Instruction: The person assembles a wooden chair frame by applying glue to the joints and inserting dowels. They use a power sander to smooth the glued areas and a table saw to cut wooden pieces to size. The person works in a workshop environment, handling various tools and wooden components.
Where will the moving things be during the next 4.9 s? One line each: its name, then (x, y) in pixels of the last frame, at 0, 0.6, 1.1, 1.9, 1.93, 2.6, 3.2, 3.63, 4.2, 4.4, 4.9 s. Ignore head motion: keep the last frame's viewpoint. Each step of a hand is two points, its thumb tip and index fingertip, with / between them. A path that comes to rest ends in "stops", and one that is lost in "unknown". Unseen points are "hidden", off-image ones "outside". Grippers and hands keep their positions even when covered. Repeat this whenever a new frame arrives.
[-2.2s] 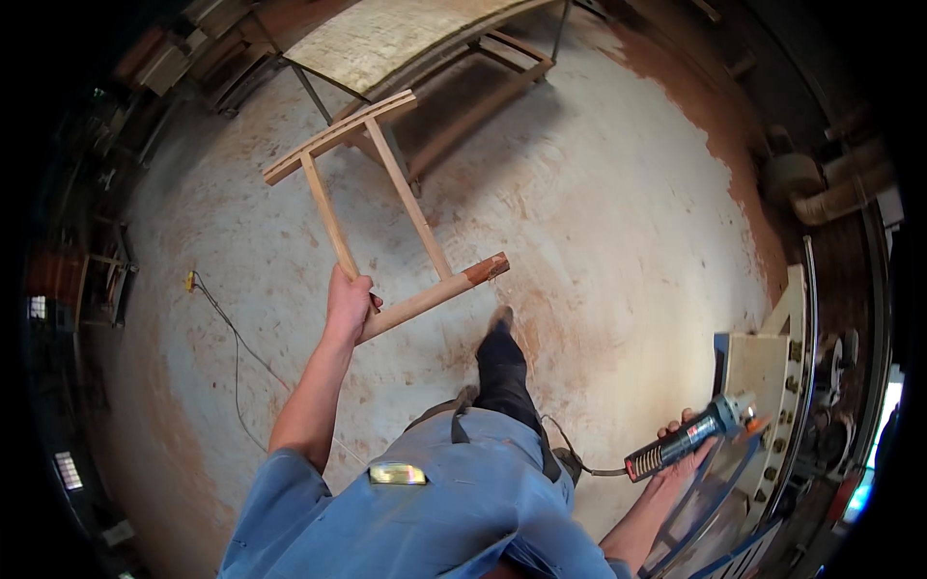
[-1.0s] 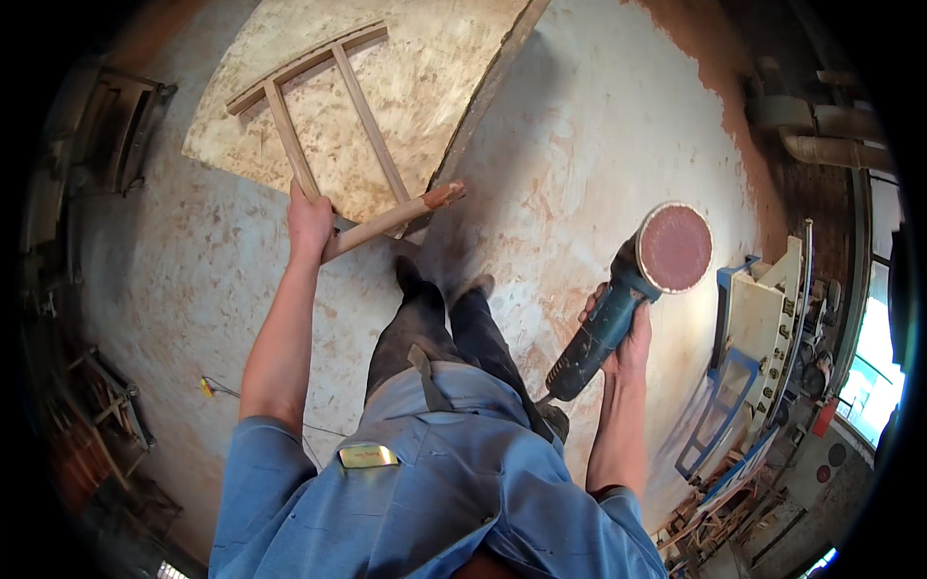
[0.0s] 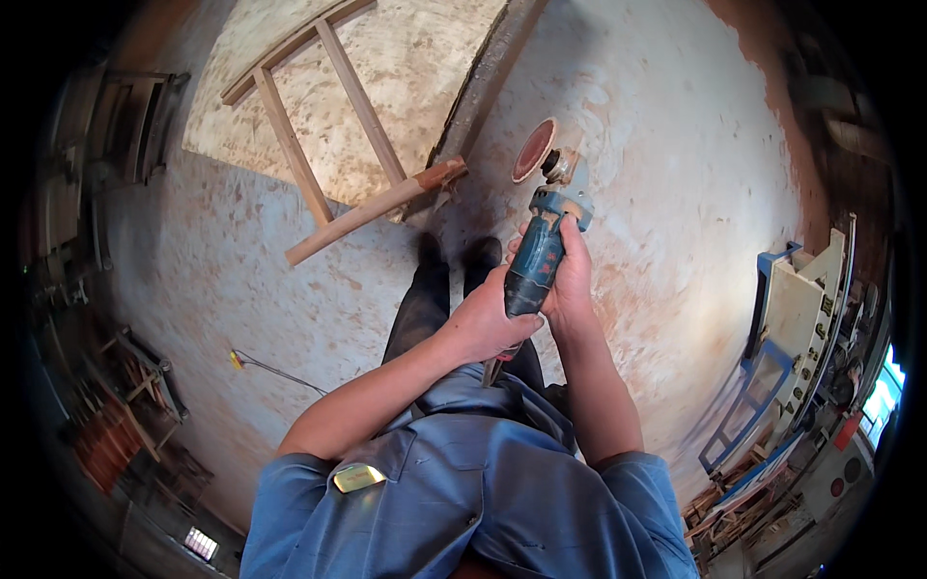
corded disc sander with orange pad: (545, 232) (524, 257) (492, 254) (485, 249) (485, 249) (472, 243) (471, 240) (472, 240) (476, 243) (489, 248) (494, 247)
left hand: (537, 322)/(528, 277) (384, 217)/(369, 195) (379, 98)/(342, 67) stops
right hand: (570, 215)/(536, 218) (528, 253)/(513, 247) (464, 285)/(490, 254) (454, 279)/(483, 252) (454, 279)/(483, 253) (443, 277)/(474, 245) (444, 274)/(474, 246) (445, 273)/(475, 245) (448, 270)/(477, 248) (454, 269)/(485, 251) (458, 270)/(481, 248)

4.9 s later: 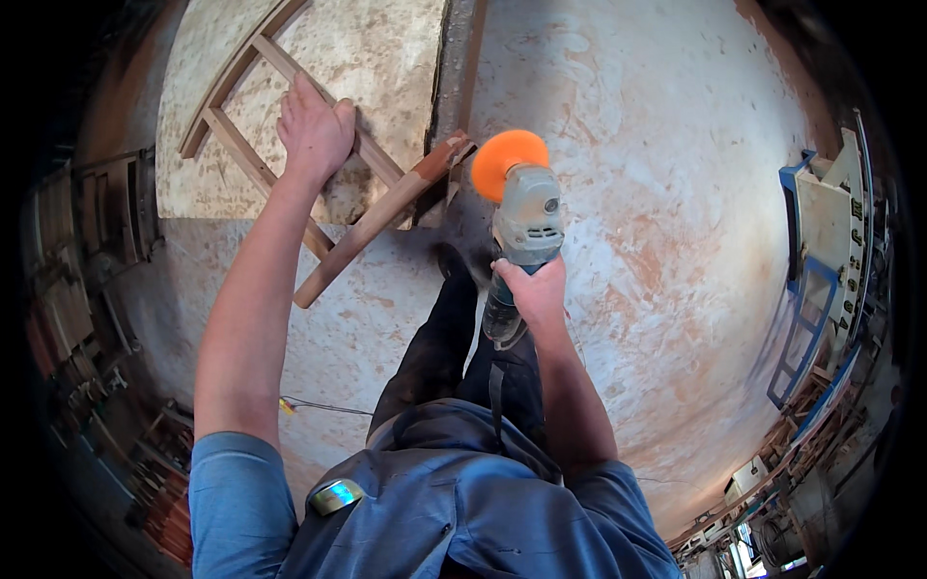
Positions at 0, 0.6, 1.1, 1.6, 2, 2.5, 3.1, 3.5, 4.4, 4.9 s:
corded disc sander with orange pad: (524, 229) (506, 226) (495, 226) (481, 223) (495, 222) (503, 225) (503, 231) (504, 232) (498, 235) (476, 235)
right hand: (490, 265)/(510, 234) (473, 265)/(491, 232) (469, 267)/(477, 230) (459, 267)/(465, 232) (468, 269)/(491, 229) (477, 268)/(506, 233) (478, 270)/(511, 242) (481, 269)/(517, 245) (480, 275)/(525, 248) (463, 278)/(515, 246)

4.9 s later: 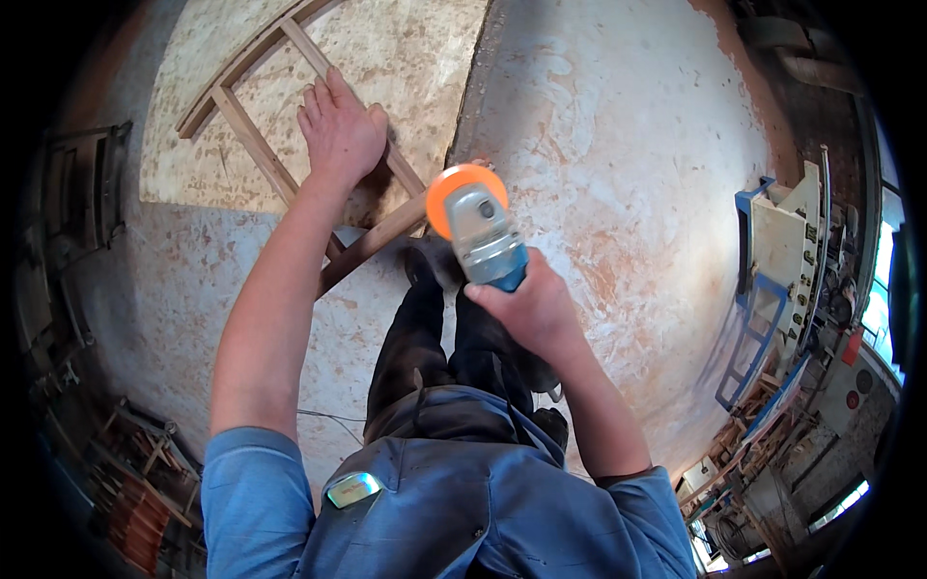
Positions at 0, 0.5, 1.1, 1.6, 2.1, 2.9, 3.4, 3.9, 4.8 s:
wooden chair frame: (316, 148) (318, 148) (315, 149) (308, 148) (316, 141) (297, 153) stops
corded disc sander with orange pad: (488, 249) (517, 231) (491, 251) (499, 234) (565, 255) (544, 255) (529, 243) (524, 241) (533, 241)
left hand: (372, 107)/(327, 71) (371, 108)/(326, 71) (364, 107)/(320, 70) (358, 105)/(313, 70) (371, 241)/(363, 212) (297, 247)/(278, 221) (301, 253)/(286, 229) (303, 253)/(287, 226) (304, 260)/(288, 230)
right hand: (477, 287)/(518, 260) (501, 262)/(537, 246) (479, 291)/(508, 256) (484, 272)/(510, 240) (540, 284)/(552, 259) (513, 332)/(538, 261) (501, 320)/(529, 246) (496, 316)/(525, 246) (504, 306)/(535, 245)

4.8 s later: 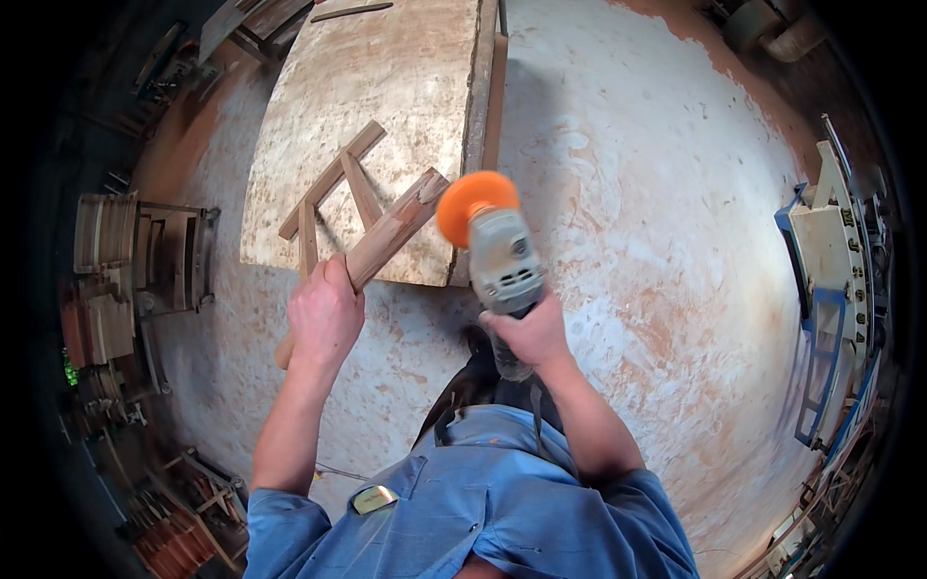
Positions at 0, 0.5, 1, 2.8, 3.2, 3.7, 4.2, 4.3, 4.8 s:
wooden chair frame: (348, 223) (350, 225) (352, 238) (280, 287) (303, 447) (478, 372) (553, 288) (547, 286) (564, 274)
corded disc sander with orange pad: (503, 266) (501, 271) (543, 264) (620, 290) (714, 358) (717, 403) (691, 411) (689, 409) (707, 444)
left hand: (352, 285)/(342, 264) (357, 292)/(347, 267) (362, 308)/(352, 288) (295, 361)/(273, 355) (319, 501)/(297, 495) (465, 413)/(448, 401) (532, 315)/(524, 303) (530, 305)/(523, 292) (558, 271)/(553, 259)
right hand: (484, 313)/(510, 272) (484, 320)/(508, 278) (528, 306)/(537, 283) (616, 282)/(610, 270) (736, 338)/(704, 336) (736, 401)/(714, 391) (707, 408)/(692, 409) (704, 409)/(691, 407) (721, 442)/(709, 438)

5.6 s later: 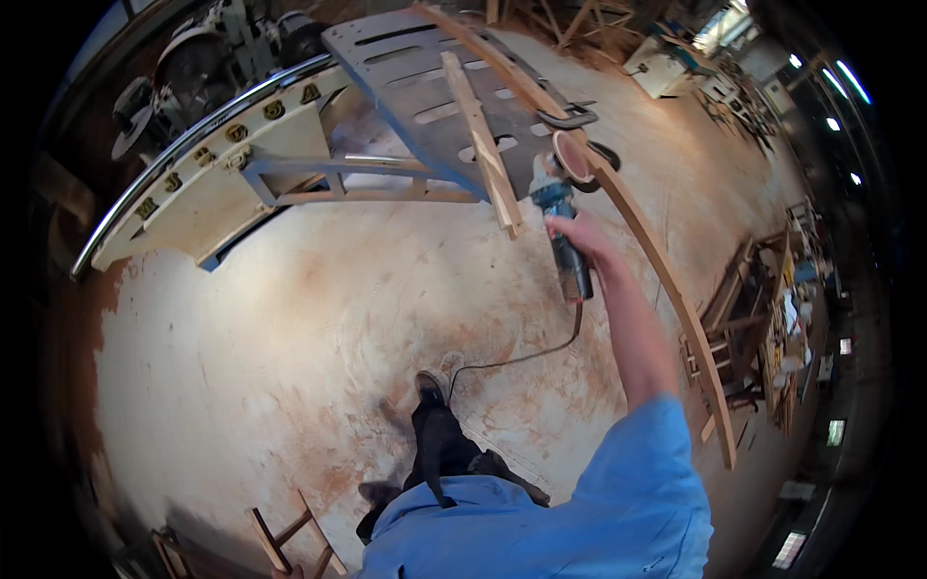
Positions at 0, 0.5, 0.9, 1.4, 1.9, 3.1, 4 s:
wooden chair frame: (297, 543) (262, 491) (270, 501) (293, 568) outside hidden hidden
corded disc sander with orange pad: (561, 217) (568, 149) (580, 139) (518, 214) hidden hidden hidden
left hand: (300, 570)/(289, 569) (281, 532)/(269, 537) (296, 547)/(280, 549) outside outside outside unknown
right hand: (546, 222)/(553, 226) (542, 149)/(548, 152) (551, 143)/(564, 146) (428, 167)/(441, 133) outside unknown

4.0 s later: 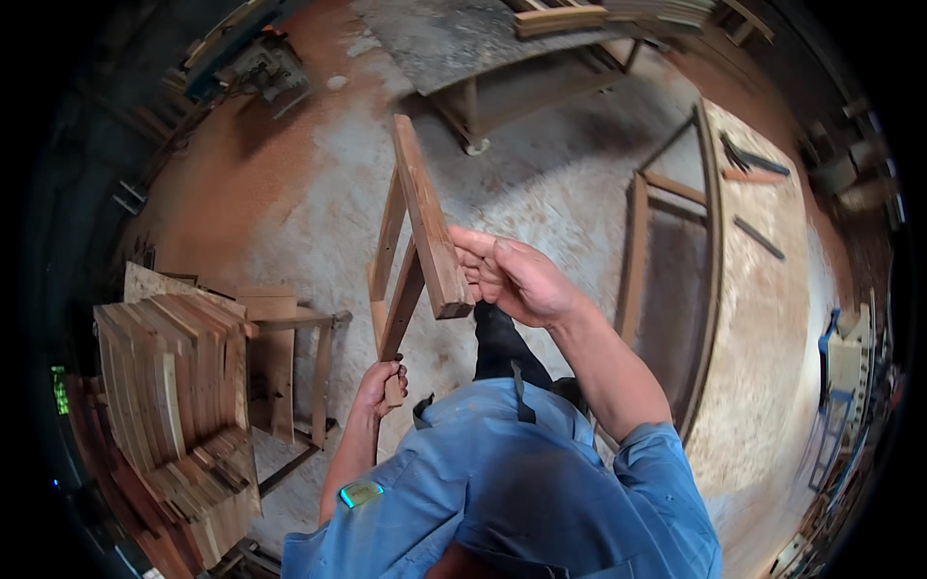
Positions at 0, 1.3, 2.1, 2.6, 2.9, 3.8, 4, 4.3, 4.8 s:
wooden chair frame: (407, 261) (241, 59) (254, 39) (253, 36) (250, 39) (239, 48) (234, 52) (230, 56) (224, 62)
left hand: (396, 368)/(399, 362) (241, 84)/(242, 84) (267, 47)/(269, 50) (260, 42)/(268, 43) (258, 46)/(265, 47) (245, 56)/(252, 57) (241, 59)/(247, 60) (236, 64)/(243, 64) (227, 72)/(236, 69)
right hand: (483, 242)/(439, 233) (281, 15)/(282, 18) (255, 29)/(257, 30) (251, 30)/(257, 28) (248, 33)/(253, 30) (237, 41)/(242, 37) (233, 44)/(238, 40) (230, 48)/(235, 46) (222, 54)/(227, 51)

